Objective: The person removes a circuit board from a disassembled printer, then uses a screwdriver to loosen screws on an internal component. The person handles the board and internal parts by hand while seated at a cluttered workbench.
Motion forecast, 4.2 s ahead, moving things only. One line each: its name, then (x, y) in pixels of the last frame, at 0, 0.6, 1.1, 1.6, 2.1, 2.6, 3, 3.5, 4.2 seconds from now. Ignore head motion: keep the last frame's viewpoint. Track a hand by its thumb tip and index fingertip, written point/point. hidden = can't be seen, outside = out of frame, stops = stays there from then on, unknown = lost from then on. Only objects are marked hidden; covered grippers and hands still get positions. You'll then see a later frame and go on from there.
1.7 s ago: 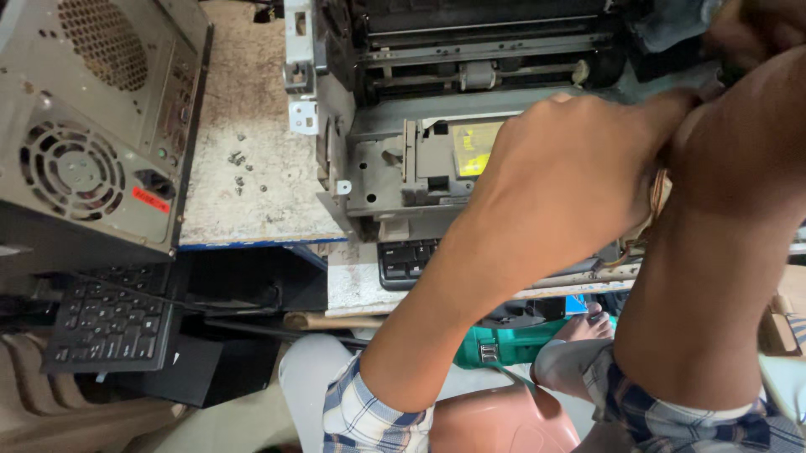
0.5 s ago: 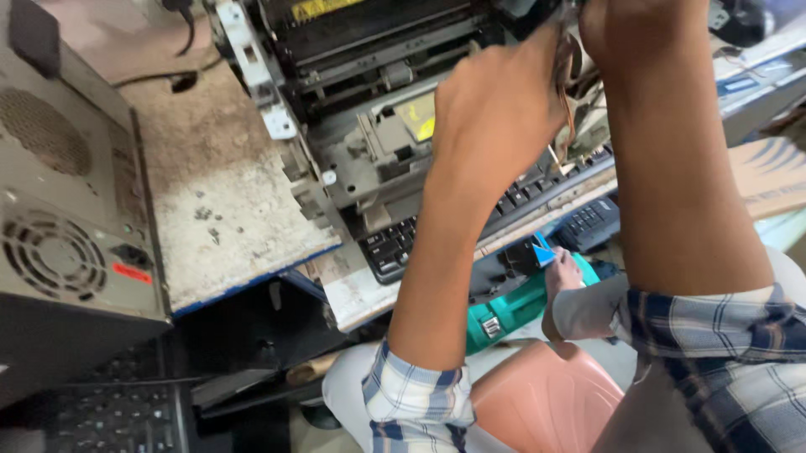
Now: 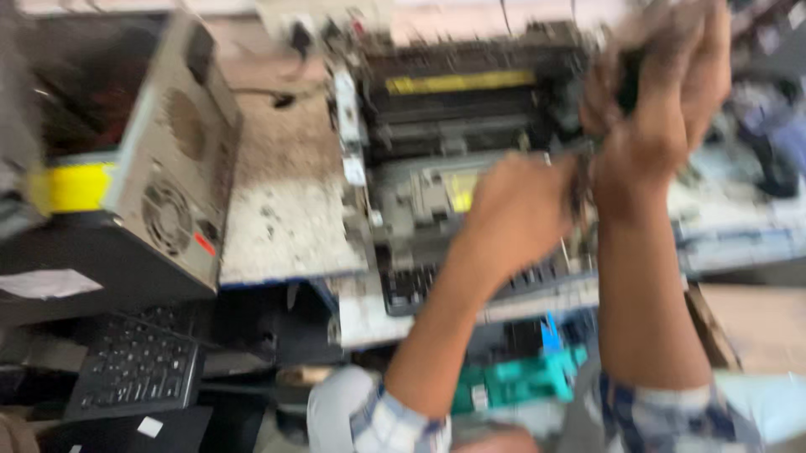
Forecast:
green-handled screwdriver: (626, 88) (644, 102) (657, 113) (721, 77) (687, 160) (678, 150) (670, 142) (685, 125) (705, 117)
left hand: (584, 195)/(570, 177) (606, 217)/(599, 205) (587, 192)/(593, 176) (584, 189)/(577, 189) (612, 199)/(592, 188) (586, 189)/(587, 168) (588, 189)/(592, 176) (601, 191)/(601, 174) (595, 183)/(601, 171)
right hand: (691, 30)/(646, 65) (655, 112)/(628, 145) (688, 85)/(653, 117) outside/(754, 69) (720, 70)/(732, 48) (774, 26)/(688, 53) (749, 47)/(692, 56) (746, 43)/(716, 36) (684, 38)/(722, 28)

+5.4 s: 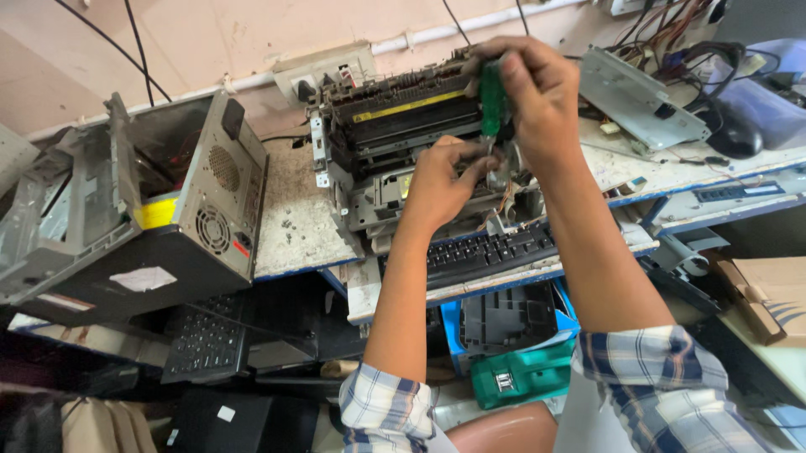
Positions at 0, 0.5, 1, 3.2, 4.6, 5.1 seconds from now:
green-handled screwdriver: (491, 111) (493, 99) (494, 89) hidden hidden (500, 113)
left hand: (488, 162)/(493, 153) (495, 159)/(492, 153) (491, 130)/(485, 117) unknown

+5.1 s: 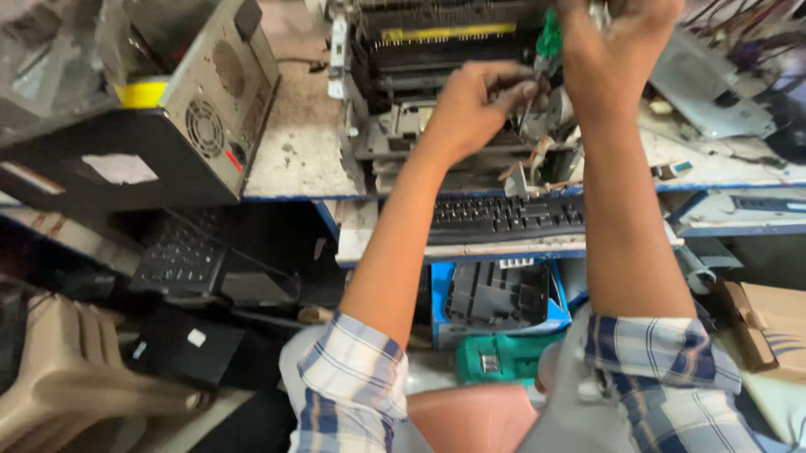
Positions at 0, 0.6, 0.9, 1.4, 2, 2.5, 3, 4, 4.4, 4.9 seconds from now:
green-handled screwdriver: (547, 48) (546, 12) outside outside (560, 10) outside (554, 16) (587, 13) (598, 10) (573, 17)
left hand: (532, 89)/(537, 82) (535, 74)/(533, 69) (540, 81)/(528, 76) (538, 91)/(526, 88) (538, 91)/(530, 82) (528, 81)/(520, 69) (531, 87)/(531, 73) (512, 90)/(526, 66) (527, 92)/(527, 75) (316, 102)/(310, 95)
right hand: outside (537, 1)/(552, 20) (531, 13)/outside (520, 33)/(538, 6) (527, 47)/(548, 17) (520, 46)/(536, 12) (525, 51)/(538, 4) outside outside (575, 7)/outside

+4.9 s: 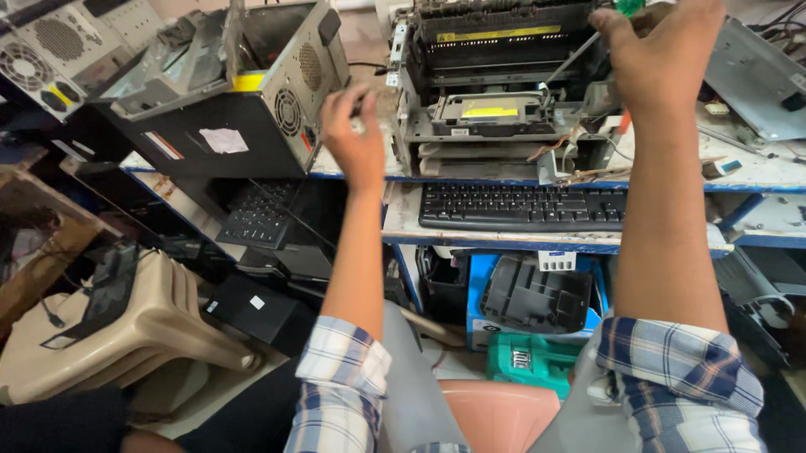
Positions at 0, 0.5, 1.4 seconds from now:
green-handled screwdriver: (602, 28) (598, 45) (580, 39)
left hand: (371, 96)/(367, 90) (362, 126)/(357, 117) (561, 82)/(558, 68)
right hand: (604, 19)/(642, 4) (609, 30)/(648, 15) (567, 50)/(596, 46)

